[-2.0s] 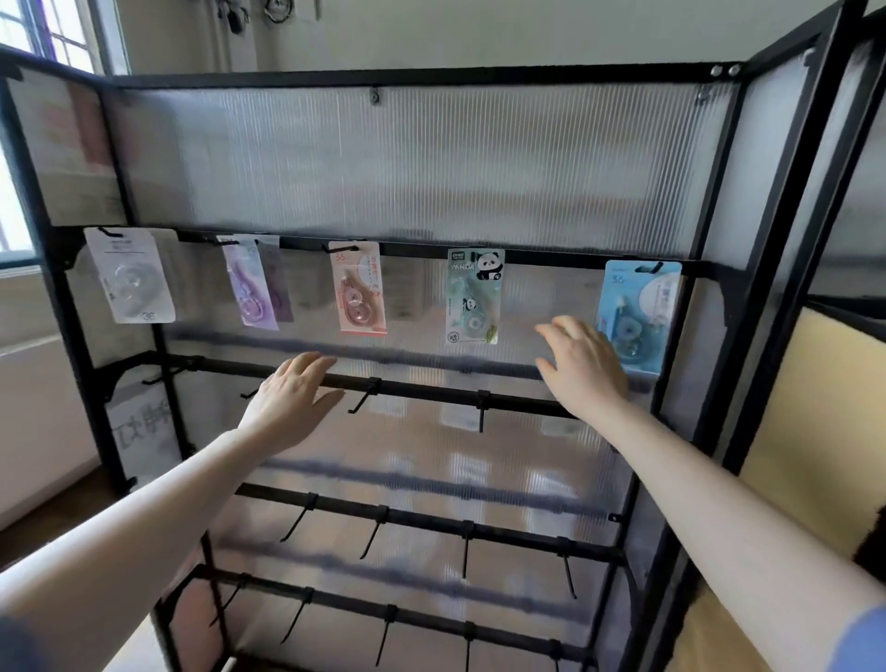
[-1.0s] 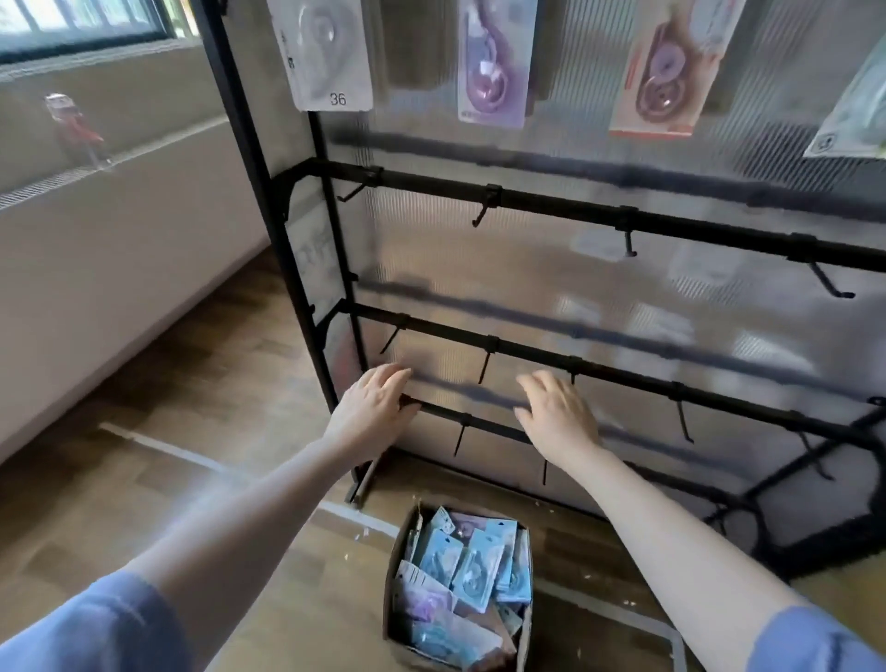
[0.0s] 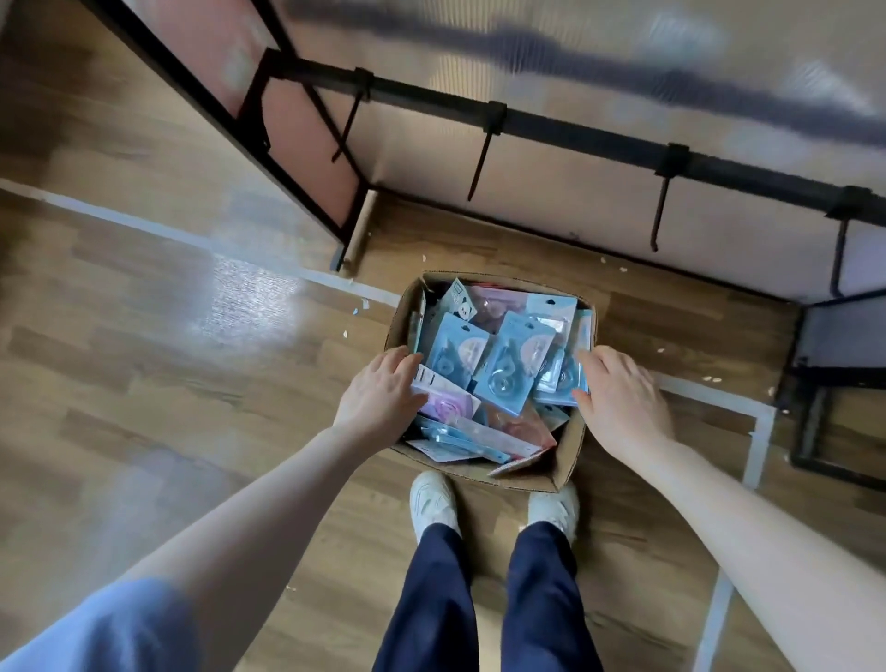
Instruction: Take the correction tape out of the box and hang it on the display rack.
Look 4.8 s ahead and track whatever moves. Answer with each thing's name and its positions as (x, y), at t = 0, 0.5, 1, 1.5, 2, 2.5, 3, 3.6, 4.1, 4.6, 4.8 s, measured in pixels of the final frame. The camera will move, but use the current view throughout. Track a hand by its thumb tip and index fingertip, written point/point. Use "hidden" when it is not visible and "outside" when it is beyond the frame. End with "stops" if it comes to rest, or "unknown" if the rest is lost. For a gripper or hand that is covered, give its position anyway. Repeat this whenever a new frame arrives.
purple correction tape pack: (444, 402) (444, 402) (444, 402) (453, 409) (449, 405) (451, 398) (443, 359) (322, 170) hidden hidden hidden
blue correction tape pack: (514, 362) (514, 362) (514, 362) (502, 365) (505, 369) (519, 368) (538, 349) (623, 165) hidden hidden hidden
left hand: (424, 385)/(418, 343) (419, 409)/(426, 375) (408, 396)/(414, 384) (415, 403)/(423, 394) (419, 391)/(414, 389) (422, 387)/(420, 391) (420, 332)/(422, 330) (282, 52)/(287, 75) unknown
right hand: (575, 384)/(575, 344) (544, 382)/(546, 350) (532, 363)/(543, 323) (527, 344)/(532, 333) (526, 349)/(524, 352) (536, 341)/(534, 338) (559, 310)/(557, 312) (635, 87)/(628, 105) unknown

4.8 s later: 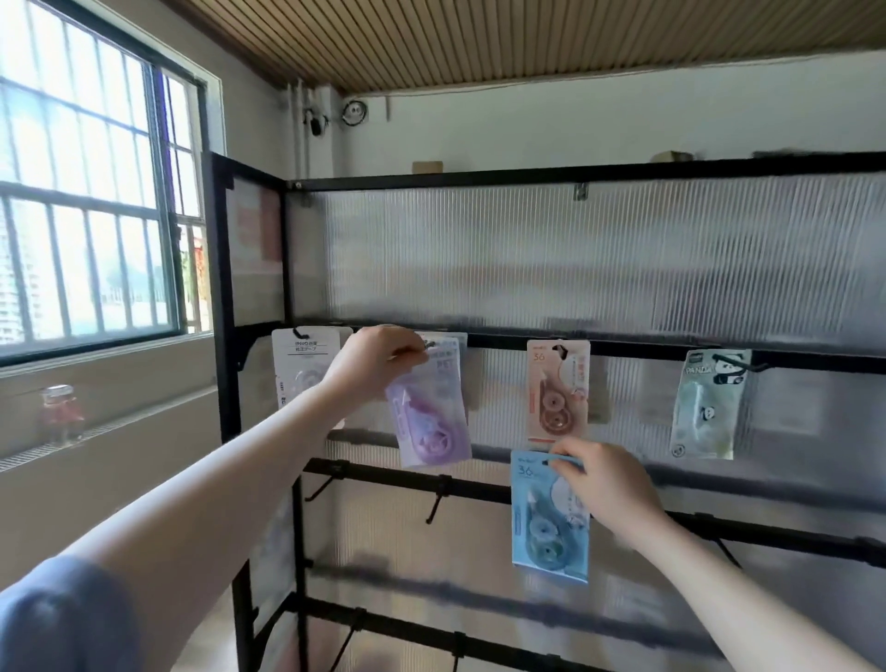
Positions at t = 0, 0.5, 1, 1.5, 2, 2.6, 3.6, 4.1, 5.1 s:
purple correction tape pack: (429, 406) (428, 382) (429, 394) (430, 387) stops
blue correction tape pack: (550, 514) (558, 485) (551, 484) (600, 486) (705, 525) outside outside outside outside
left hand: (421, 354)/(423, 352) (427, 327)/(431, 326) (413, 332)/(425, 335) (408, 327)/(430, 319) (445, 410)/(440, 365) (639, 459)/(609, 407) (670, 463)/(636, 413) (639, 472)/(610, 423) (656, 530)/(617, 472)
right hand: (550, 454)/(547, 455) (556, 431)/(553, 434) (552, 433)/(548, 434) (603, 428)/(600, 431) (709, 453)/(705, 459) outside outside outside outside

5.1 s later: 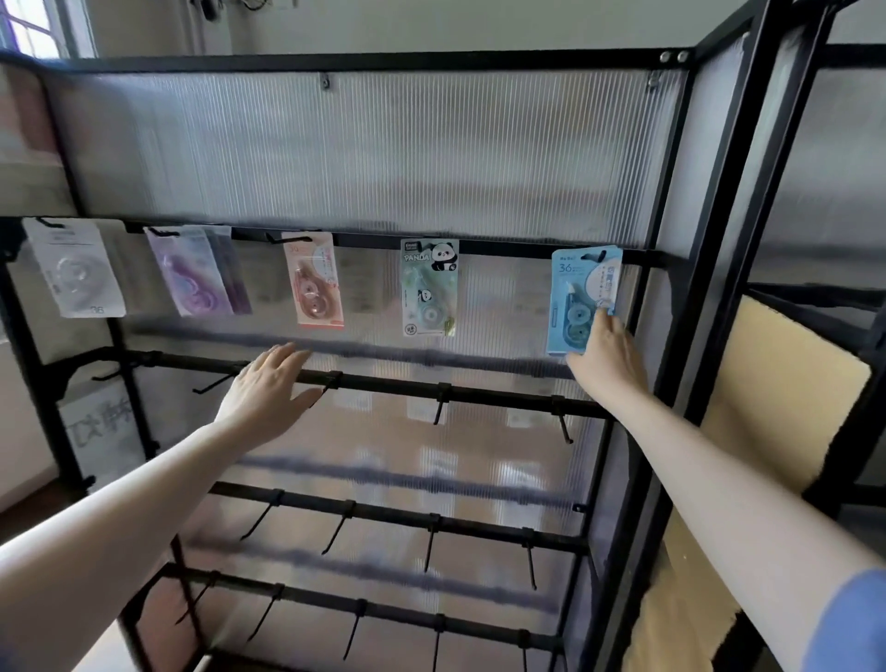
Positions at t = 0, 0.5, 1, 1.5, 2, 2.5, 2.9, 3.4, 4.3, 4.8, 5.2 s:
left hand: (320, 384)/(306, 343) (227, 436)/(216, 394) (132, 507)/(137, 467) (157, 655)/(163, 613) outside outside outside outside outside outside outside
right hand: (570, 350)/(602, 306) (406, 399)/(428, 364) (274, 483)/(297, 447) (277, 626)/(299, 590) outside outside outside outside outside outside outside

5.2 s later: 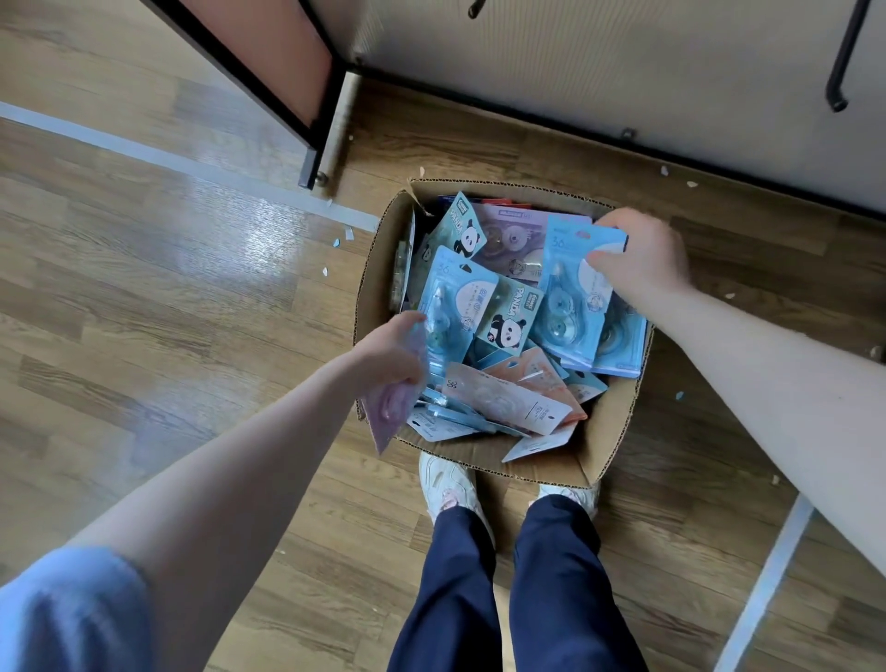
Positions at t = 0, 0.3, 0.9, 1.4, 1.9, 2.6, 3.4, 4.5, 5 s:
purple correction tape pack: (395, 398) (406, 377) (453, 350) (439, 297) hidden hidden hidden hidden hidden
blue correction tape pack: (576, 292) (576, 304) (584, 311) (645, 267) hidden hidden hidden hidden hidden
left hand: (411, 375)/(423, 310) (410, 380)/(436, 339) (443, 329)/(450, 316) (424, 261)/(418, 280) unknown
right hand: (593, 250)/(592, 230) (599, 256)/(595, 240) (603, 264)/(603, 271) (673, 190)/(661, 202) unknown

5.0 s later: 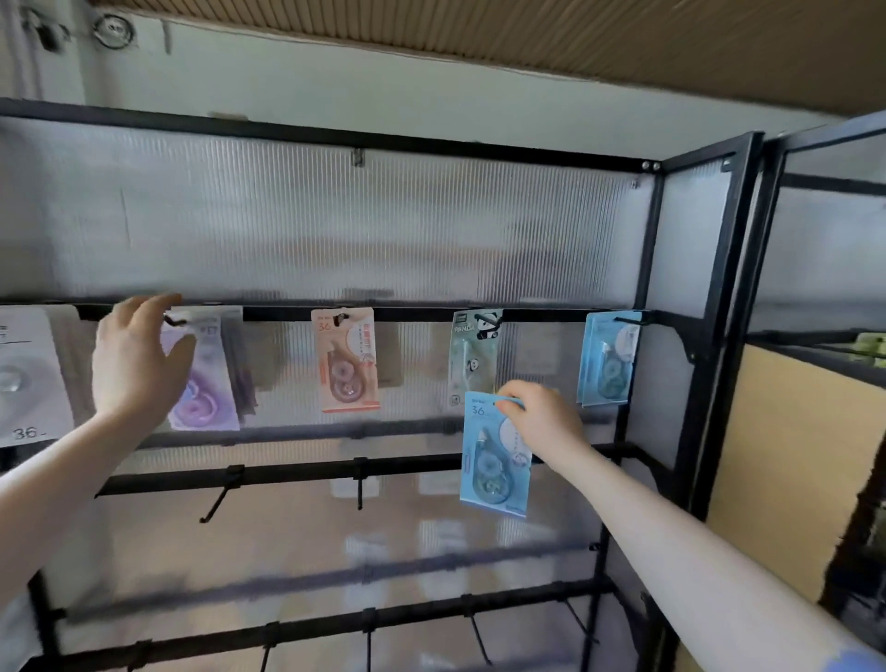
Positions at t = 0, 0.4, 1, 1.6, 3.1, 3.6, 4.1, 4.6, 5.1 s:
blue correction tape pack: (496, 453) (575, 418) (636, 372) (621, 374) (593, 364) (600, 361) (600, 361) (600, 361) hidden
left hand: (181, 335)/(171, 298) (317, 360)/(301, 322) (429, 370)/(411, 334) (412, 384)/(401, 345) (403, 401)/(396, 362) (411, 421)/(397, 384) (360, 503)/(335, 463) (172, 637)/(164, 581) outside
right hand: (502, 394)/(499, 403) (598, 361)/(590, 364) (668, 313)/(656, 314) (654, 314)/(636, 317) (636, 321)/(627, 310) (647, 361)/(645, 329) (573, 430)/(567, 403) (395, 549)/(399, 505) outside

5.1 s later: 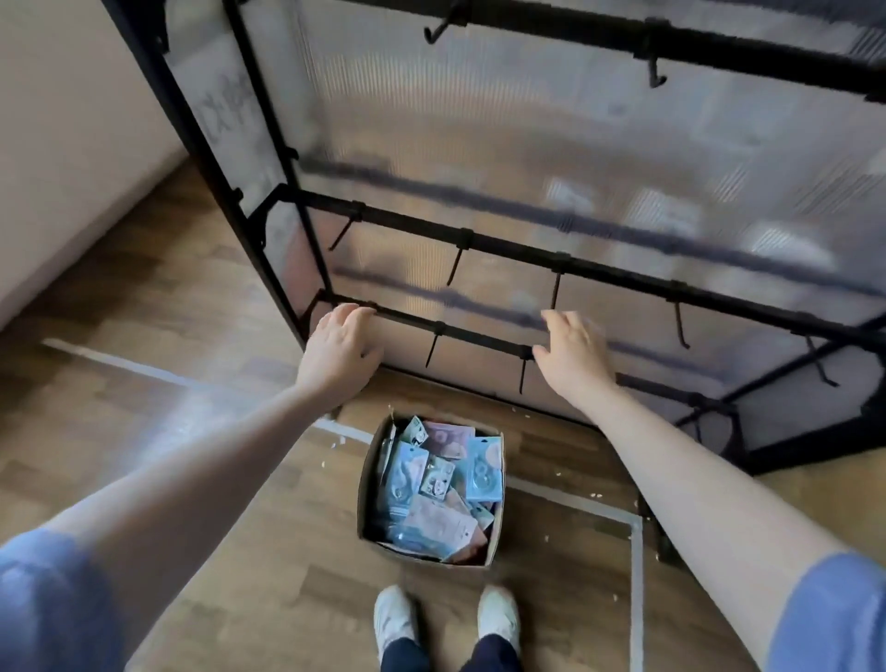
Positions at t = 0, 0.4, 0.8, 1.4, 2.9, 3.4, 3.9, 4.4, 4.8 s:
white correction tape pack: (440, 522) (440, 522) (440, 522) (440, 522) (433, 502) (433, 504) (422, 487) (415, 430) (395, 361)
blue correction tape pack: (483, 468) (483, 468) (483, 468) (483, 468) (480, 480) (480, 479) (477, 474) (473, 415) (482, 357)
left hand: (368, 346)/(368, 317) (398, 447)/(393, 420) (401, 503)/(397, 480) (413, 523)/(410, 504) (431, 496)/(411, 489) (449, 500)/(449, 482) (417, 472)/(429, 463) (415, 412)/(409, 417) (392, 335)/(386, 339)
right hand: (538, 340)/(545, 306) (512, 452)/(515, 428) (504, 495)/(505, 473) (499, 484)/(498, 466) (479, 456)/(484, 448) (482, 456)/(486, 452) (477, 457)/(479, 458) (481, 395)/(484, 402) (484, 325)/(486, 330)

